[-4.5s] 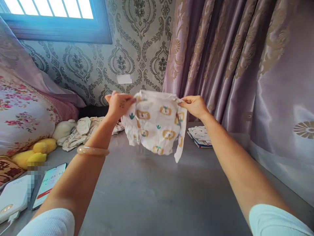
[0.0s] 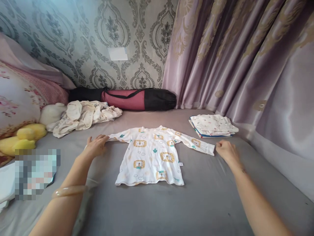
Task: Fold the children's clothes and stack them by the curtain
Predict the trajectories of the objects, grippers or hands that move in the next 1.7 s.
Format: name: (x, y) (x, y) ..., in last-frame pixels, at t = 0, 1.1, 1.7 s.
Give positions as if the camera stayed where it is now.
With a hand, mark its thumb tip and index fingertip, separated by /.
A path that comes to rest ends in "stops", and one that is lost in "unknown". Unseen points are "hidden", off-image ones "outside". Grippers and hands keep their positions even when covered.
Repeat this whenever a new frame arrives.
left hand: (103, 145)/(111, 139) (161, 132)/(163, 129) (160, 134)/(164, 133)
right hand: (207, 137)/(205, 138) (169, 133)/(166, 133) (168, 131)/(166, 131)

